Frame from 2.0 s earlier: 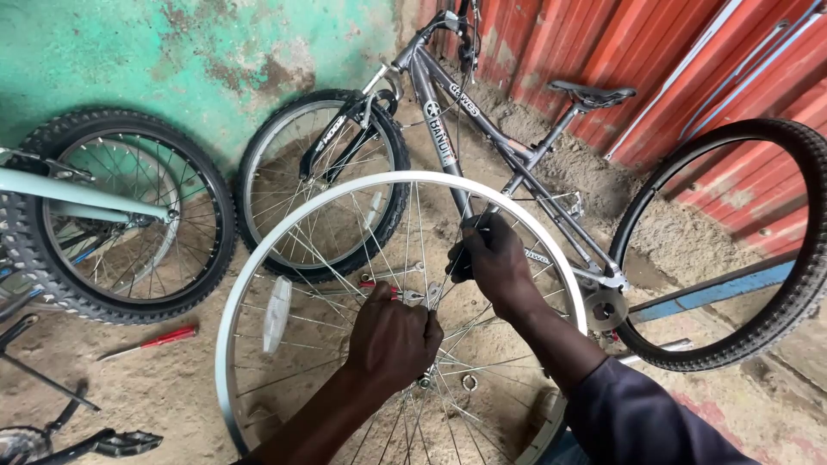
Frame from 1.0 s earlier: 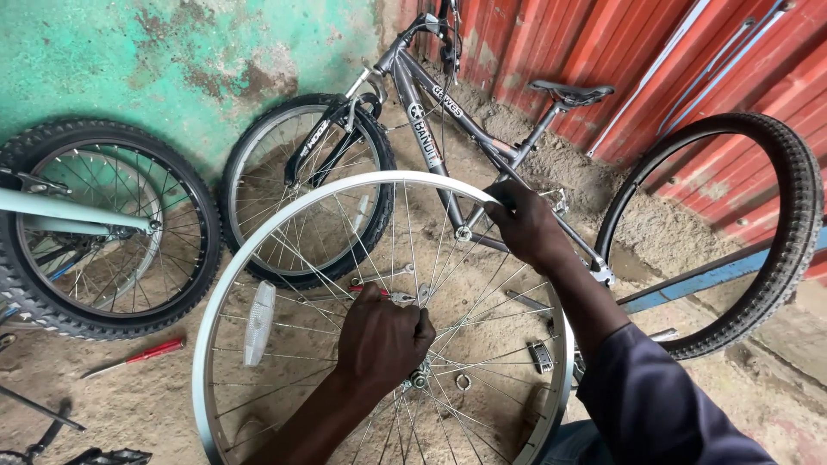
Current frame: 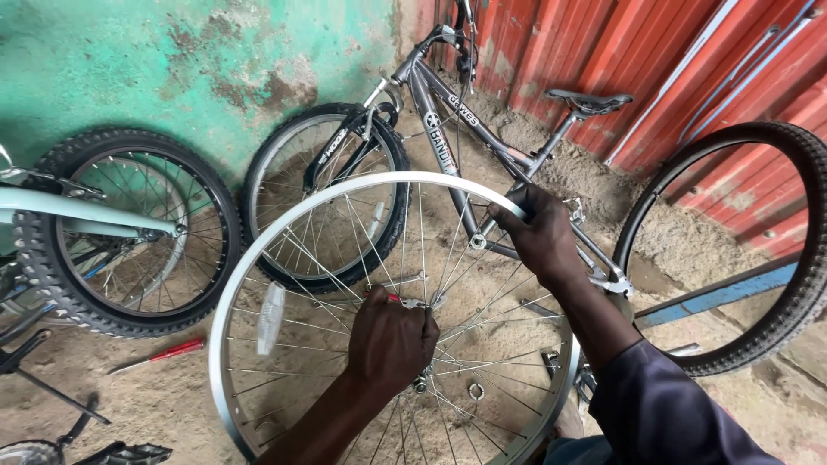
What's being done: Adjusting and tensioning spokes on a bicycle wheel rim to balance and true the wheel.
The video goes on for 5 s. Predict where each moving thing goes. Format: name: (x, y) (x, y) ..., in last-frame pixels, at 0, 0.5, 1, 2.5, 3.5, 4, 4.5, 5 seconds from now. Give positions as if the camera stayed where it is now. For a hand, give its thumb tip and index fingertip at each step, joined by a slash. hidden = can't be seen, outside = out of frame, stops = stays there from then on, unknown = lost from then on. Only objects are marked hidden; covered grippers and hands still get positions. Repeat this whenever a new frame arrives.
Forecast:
left hand: (426, 313)/(419, 336) (420, 305)/(420, 319) (427, 291)/(412, 315) stops
right hand: (492, 211)/(504, 218) (493, 215)/(501, 217) (490, 217)/(492, 216) (501, 209)/(493, 217) (475, 235)/(489, 223) (472, 236)/(489, 225) (476, 233)/(497, 229) (473, 234)/(495, 231)

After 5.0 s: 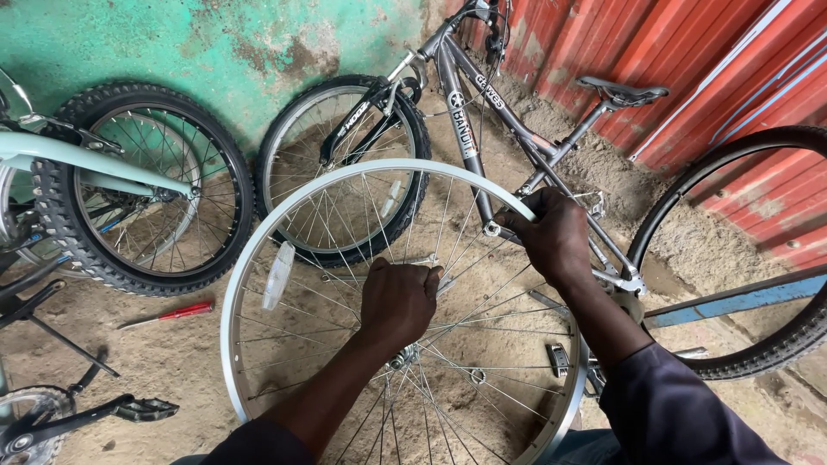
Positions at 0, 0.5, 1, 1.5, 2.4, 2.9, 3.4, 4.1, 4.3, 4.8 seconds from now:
silver spoked bicycle wheel without tire: (403, 335) (404, 334) (402, 332) (404, 331) (416, 307) (403, 262) (402, 253) (411, 251) (396, 242) (389, 232)
left hand: (440, 270)/(425, 293) (441, 270)/(427, 295) (443, 271)/(425, 294) (442, 270)/(427, 292) (422, 251)/(411, 273) (376, 214)/(378, 238) (374, 210)/(384, 241) (351, 208)/(377, 228) (363, 208)/(386, 232) (379, 211)/(403, 230)
right hand: (496, 217)/(519, 216) (497, 218)/(520, 217) (499, 219)/(521, 214) (498, 219)/(522, 216) (518, 188)/(537, 176) (438, 271)/(444, 262) (442, 251)/(441, 235) (414, 293)/(434, 243) (423, 279)/(437, 260) (432, 265)/(448, 269)

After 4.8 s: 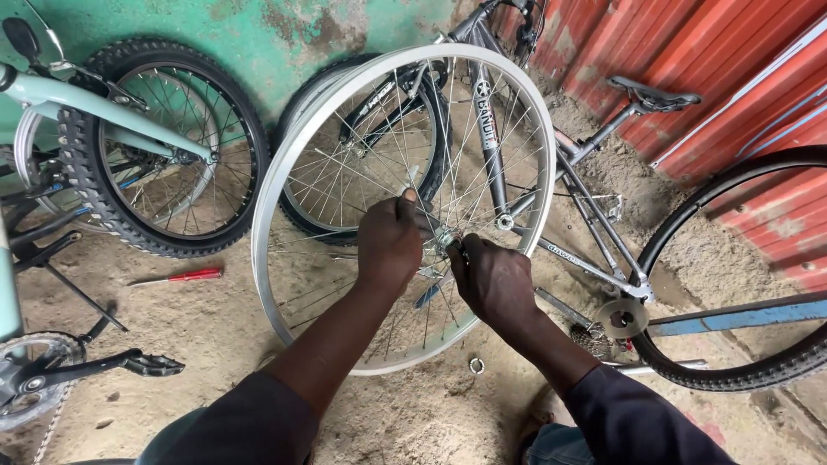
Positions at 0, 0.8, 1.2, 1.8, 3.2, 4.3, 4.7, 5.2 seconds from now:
silver spoked bicycle wheel without tire: (411, 217) (407, 243) (418, 251) (488, 221) (454, 245) (435, 278) (454, 254) (468, 229)
left hand: (405, 195)/(425, 217) (440, 227)/(444, 248) (487, 272)/(460, 238) (428, 195)/(406, 168) (510, 379)/(492, 328) (411, 261)/(397, 268) (427, 245)/(415, 237) (442, 245)/(420, 208)
right hand: (450, 254)/(465, 260) (441, 258)/(455, 254) (456, 250)/(464, 252) (473, 230)/(479, 219) (626, 170)/(574, 186) (507, 261)/(495, 215) (453, 255)/(455, 246) (468, 246)/(468, 242)

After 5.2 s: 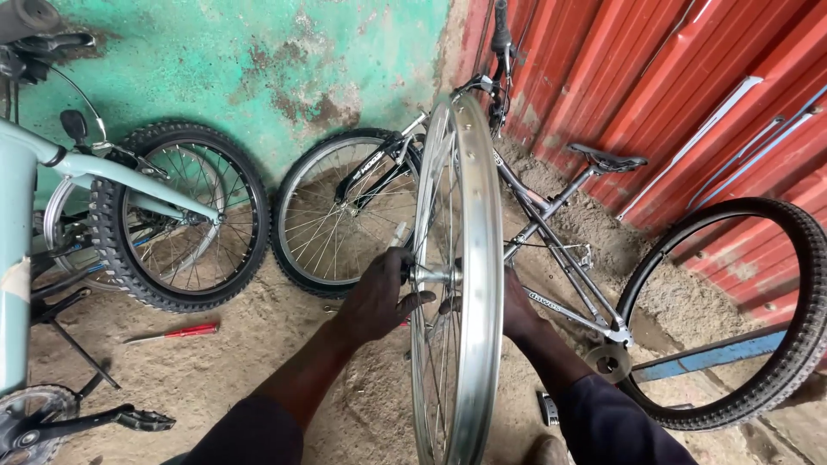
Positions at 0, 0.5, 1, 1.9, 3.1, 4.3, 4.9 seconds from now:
silver spoked bicycle wheel without tire: (455, 278) (442, 309) (439, 307) (434, 310) (432, 312) (424, 279) (395, 293)
left hand: (431, 292)/(411, 260) (406, 291)/(397, 280) (405, 293)/(397, 278) (402, 293)/(400, 270) (407, 279)/(397, 303) (376, 234)/(359, 228) (410, 271)/(405, 252)
right hand: (456, 293)/(457, 291) (441, 294)/(442, 295) (442, 287)/(442, 294) (446, 282)/(443, 298) (440, 294)/(437, 303) (451, 300)/(459, 288) (451, 292)/(471, 228)

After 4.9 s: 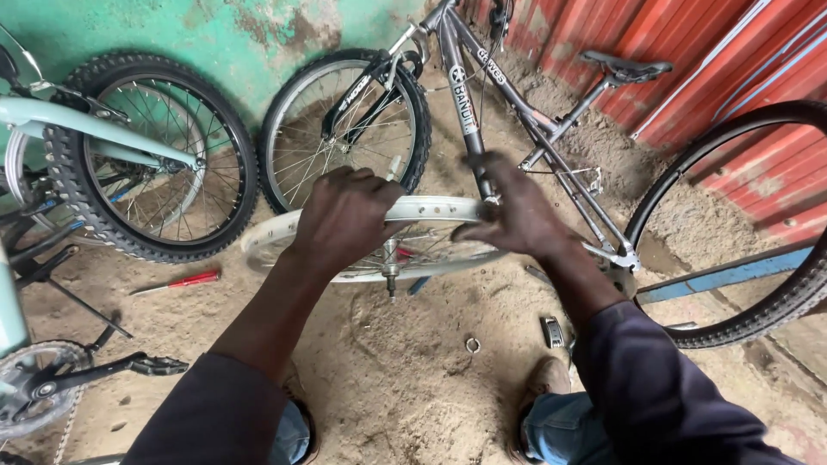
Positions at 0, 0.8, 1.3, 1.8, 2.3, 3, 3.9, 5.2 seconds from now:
silver spoked bicycle wheel without tire: (385, 243) (383, 146) (367, 158) (347, 215) (440, 223) (466, 234) (404, 252) (459, 243)
left hand: (400, 217)/(392, 197) (363, 186)/(335, 191) (364, 198)/(348, 197) (380, 214)/(365, 196) (392, 236)/(393, 203) (395, 231)/(395, 223) (398, 257)/(407, 245) (371, 193)/(363, 169)
right hand: (447, 237)/(465, 162) (524, 157)/(522, 170) (460, 214)/(483, 210) (458, 211)/(471, 179) (469, 223)/(472, 209) (464, 225)/(464, 211) (455, 238)/(454, 231) (460, 220)/(477, 217)

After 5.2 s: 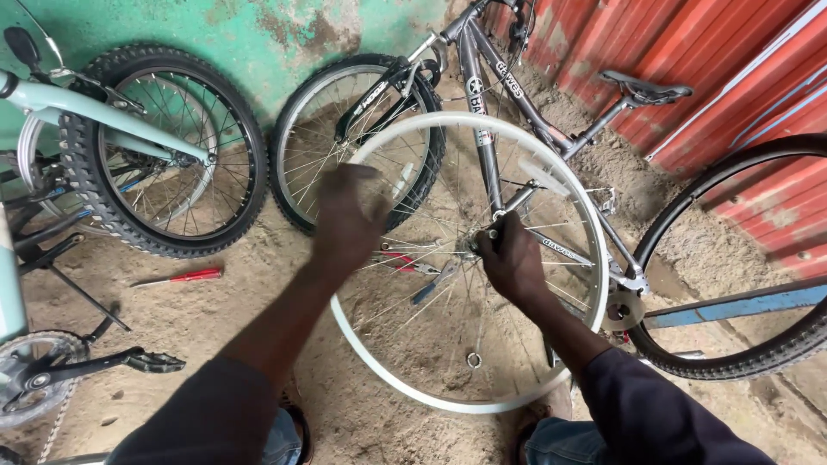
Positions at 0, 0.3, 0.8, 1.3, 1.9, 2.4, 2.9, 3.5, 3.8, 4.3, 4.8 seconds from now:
silver spoked bicycle wheel without tire: (468, 258) (432, 261) (403, 250) (424, 228) (453, 238) (430, 243) (399, 284) (396, 263) (413, 266) (420, 253) (429, 257)
left hand: (385, 202)/(379, 177) (443, 281)/(423, 242) (414, 278)/(389, 250) (423, 275)/(405, 245) (407, 268)/(421, 236) (423, 285)/(417, 267) (412, 267)/(408, 267) (396, 254)/(394, 256) (421, 268)/(419, 264) (427, 258)/(425, 256) (427, 255)/(430, 251)
right hand: (471, 235)/(488, 233) (442, 252)/(458, 249) (459, 274)/(470, 242) (457, 257)/(463, 250) (445, 264)/(446, 262) (428, 271)/(438, 272) (461, 240)/(466, 224) (453, 244)/(456, 249) (452, 232)/(467, 204) (441, 235)/(457, 209) (426, 238)/(442, 223)

